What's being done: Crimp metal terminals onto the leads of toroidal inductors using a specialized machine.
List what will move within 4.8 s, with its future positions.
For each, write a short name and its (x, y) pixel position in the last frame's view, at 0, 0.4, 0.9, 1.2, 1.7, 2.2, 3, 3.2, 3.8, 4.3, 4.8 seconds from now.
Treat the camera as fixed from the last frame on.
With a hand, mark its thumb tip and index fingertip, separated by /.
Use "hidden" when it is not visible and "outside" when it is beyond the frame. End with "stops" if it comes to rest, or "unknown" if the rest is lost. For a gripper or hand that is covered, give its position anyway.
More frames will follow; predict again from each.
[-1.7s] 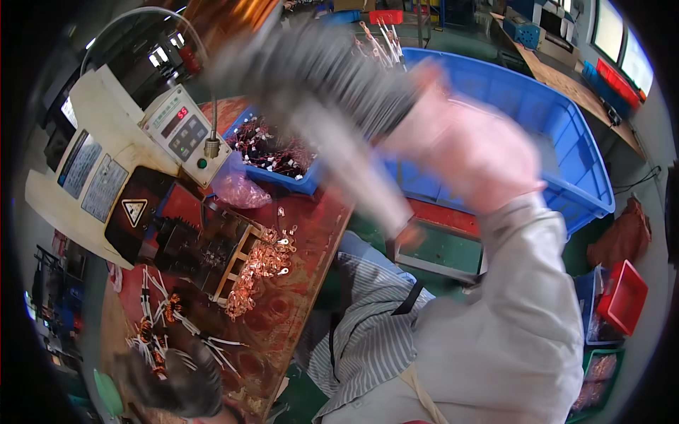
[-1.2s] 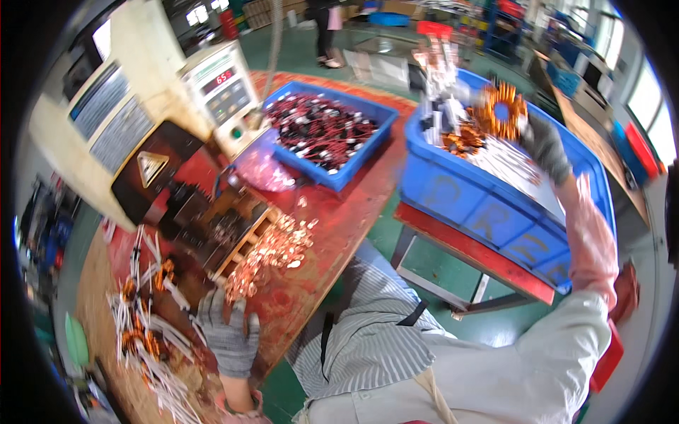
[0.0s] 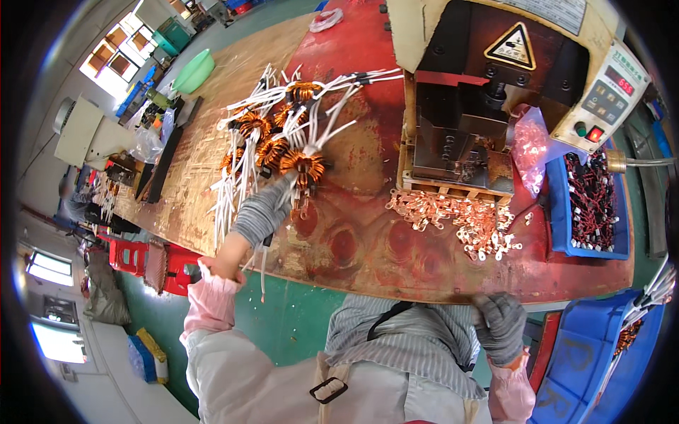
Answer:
copper toroidal inductor with white leads: (302, 165) (305, 168) (305, 169) (307, 172) (313, 168) (318, 170) (256, 273) (263, 221) (326, 223) (307, 214) (319, 164)
copper toroidal inductor with white leads: (304, 91) (304, 91) (306, 89) (270, 74) (270, 96) stops
left hand: (287, 198)/(291, 168) (285, 122)/(288, 104) (297, 96)/(308, 80) (269, 86)/(270, 70) (310, 170)/(306, 139) (317, 164)/(316, 143) (249, 278)/(258, 276) (235, 266)/(202, 268) (340, 208)/(360, 195) (288, 267)/(322, 233) (331, 149)/(361, 148)
right hand: (479, 309)/(480, 298) (383, 288)/(377, 272) (305, 210)/(297, 195) (305, 203)/(296, 190) (330, 251)/(322, 229) (360, 290)/(356, 268) (303, 279)/(308, 261) (336, 289)/(351, 261) (447, 284)/(444, 262) (418, 287)/(417, 272) (469, 240)/(467, 225)

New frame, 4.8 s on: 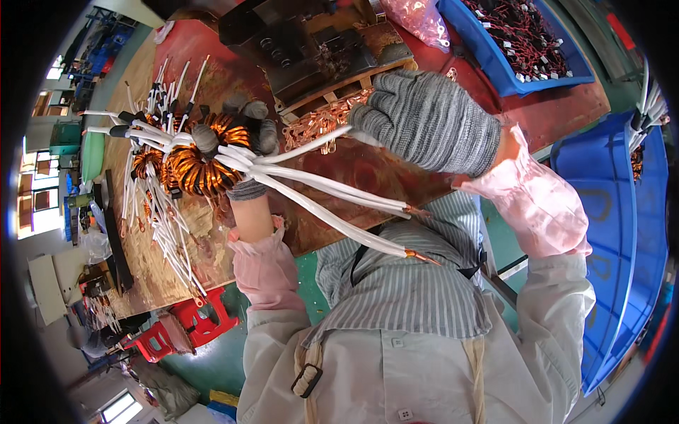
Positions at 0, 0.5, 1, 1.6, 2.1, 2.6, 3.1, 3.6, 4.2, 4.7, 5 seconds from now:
copper toroidal inductor with white leads: (210, 155) (203, 155) (201, 155) (198, 158) (203, 153) (203, 153) (188, 142) (176, 158) (178, 153) (176, 161) (180, 154)
copper ring terminal: hidden hidden hidden (332, 115) (339, 112) (337, 114) (325, 80) (311, 65) (316, 62) (303, 99) (307, 93)
left hand: (203, 136)/(228, 115) (199, 136)/(220, 112) (196, 136)/(216, 112) (193, 139)/(212, 115) (197, 134)/(217, 112) (194, 134)/(216, 111) (180, 121)/(206, 94) (207, 136)/(193, 137) (214, 140)/(197, 138) (211, 142)/(199, 138) (198, 129)/(188, 134)
right hand: (375, 133)/(364, 118) (348, 105)/(333, 116) (355, 120)/(351, 110) (350, 124)/(340, 113) (354, 105)/(349, 106) (351, 102)/(346, 103) (339, 75)/(336, 68) (326, 56)/(323, 52) (329, 57)/(326, 53) (338, 47)/(336, 43) (353, 46)/(350, 47)

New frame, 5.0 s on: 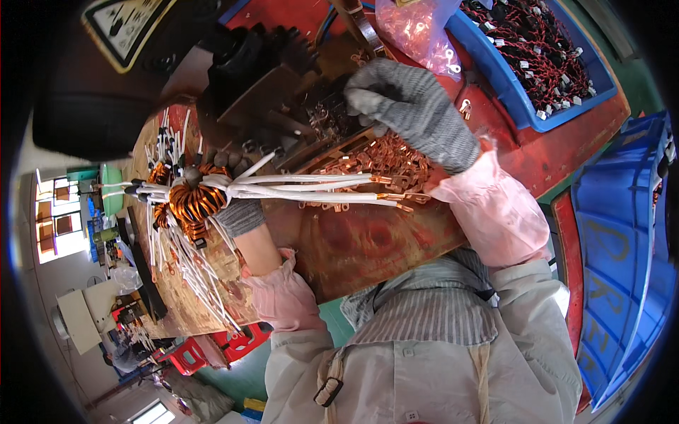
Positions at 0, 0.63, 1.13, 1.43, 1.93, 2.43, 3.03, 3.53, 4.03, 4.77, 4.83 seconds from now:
copper toroidal inductor with white leads: (197, 195) (191, 209) (217, 258) (203, 268) (183, 259) (183, 234) stops
copper ring terminal: (318, 120) (331, 109) (304, 134) (305, 221) (282, 248) (276, 216) (225, 230) (217, 231) (221, 229) (214, 201) (211, 199)
copper ring terminal: hidden hidden hidden hidden hidden hidden (360, 159) (362, 168) (358, 175) (332, 140) (328, 136)
left hand: (212, 168)/(202, 175) (183, 208)/(194, 183) (236, 289)/(241, 233) (217, 276)/(223, 239) (205, 262)/(198, 216) (205, 245)/(201, 206) (197, 250)/(201, 216) (195, 249)/(200, 214) (198, 253)/(203, 211) (195, 242)/(203, 221) (195, 240)/(202, 221)
right hand: (354, 100)/(352, 97) (354, 233)/(350, 211) (364, 264)/(353, 245) (357, 297)/(346, 270) (401, 242)/(389, 222) (370, 168)/(380, 153) (371, 184)/(369, 172) (381, 165)/(369, 152) (378, 167)/(367, 156) (355, 130)/(344, 121) (349, 124)/(340, 116)

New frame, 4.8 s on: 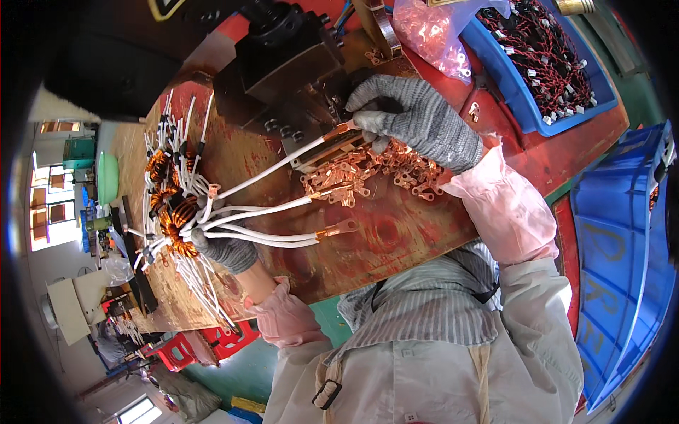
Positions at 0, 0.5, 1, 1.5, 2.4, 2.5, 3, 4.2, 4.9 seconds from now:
copper toroidal inductor with white leads: (181, 225) (179, 210) (179, 210) (179, 212) (156, 289) (165, 286) (283, 317) (227, 212) (206, 195)
copper ring terminal: (341, 130) (332, 110) (332, 109) (329, 113) hidden hidden hidden hidden hidden
left hand: (195, 233)/(202, 213) (191, 230)/(195, 198) (191, 231)/(196, 201) (193, 226)/(198, 199) (204, 293)/(166, 274) (217, 292)/(168, 274) (242, 331)/(234, 324) (219, 237)/(226, 191) (202, 222)/(209, 185)
right hand: (363, 119)/(354, 111) (345, 101)/(339, 95) (346, 98)/(341, 93) (367, 77)/(364, 72) (373, 248)/(351, 253) (342, 291)/(301, 309) (340, 296)/(333, 268) (381, 220)/(372, 206) (408, 186)/(394, 166)

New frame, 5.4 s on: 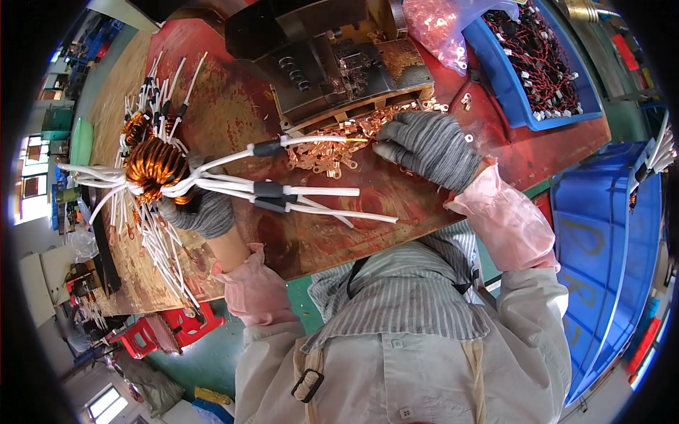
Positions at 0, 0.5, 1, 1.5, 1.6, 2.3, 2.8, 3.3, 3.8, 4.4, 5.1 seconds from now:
copper toroidal inductor with white leads: (159, 171) (159, 170) (158, 172) (155, 174) (155, 174) (163, 185) (164, 180) (158, 189) (160, 186) (185, 176) (168, 187)
copper ring terminal: hidden hidden (357, 144) (350, 127) (349, 118) (334, 84) (332, 78) (320, 86) hidden hidden (357, 217)
left hand: (160, 209)/(163, 164) (158, 202)/(163, 169) (158, 211)/(158, 164) (159, 210)/(161, 175) (161, 210)/(164, 174) (171, 226)/(166, 179) (170, 220)/(167, 183) (166, 221)/(162, 186) (161, 228)/(162, 187) (164, 228)/(178, 169) (159, 232)/(176, 179)
right hand: (384, 151)/(388, 137) (377, 143)/(378, 132) (377, 142)/(366, 134) (377, 125)/(362, 119) (369, 115)/(360, 112) (353, 75)/(344, 73) (347, 70)/(340, 64) (355, 58)/(353, 54) (346, 168)/(335, 151) (370, 152)/(378, 132) (371, 148)/(365, 131)

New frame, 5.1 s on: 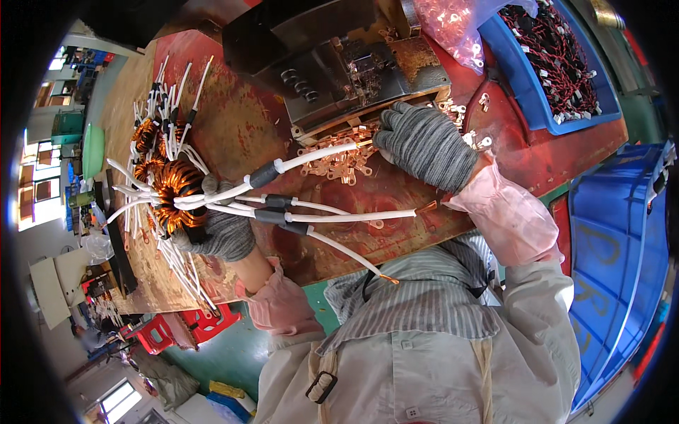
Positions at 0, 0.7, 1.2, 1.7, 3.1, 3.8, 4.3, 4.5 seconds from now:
copper toroidal inductor with white leads: (180, 196) (182, 193) (183, 191) (187, 185) (188, 180) (187, 183) (179, 196) (179, 193)
copper ring terminal: (373, 222) (374, 219) (371, 211) hidden hidden hidden (374, 153) (375, 175)
copper ring terminal: hidden (373, 138) (366, 137) (352, 94) (333, 85) (356, 106) hidden hidden
left hand: (174, 240)/(187, 188) (176, 237)/(185, 184) (178, 231)/(184, 183) (184, 216)/(186, 172) (184, 206)/(189, 169) (177, 227)/(179, 172) (176, 223)/(178, 175) (174, 226)/(174, 179)
right hand: (387, 151)/(381, 133) (392, 144)/(386, 127) (385, 138)/(375, 129) (371, 86)/(363, 80) (367, 64)/(363, 52) (384, 186)/(379, 163) (393, 127)/(404, 106) (391, 127)/(399, 108)

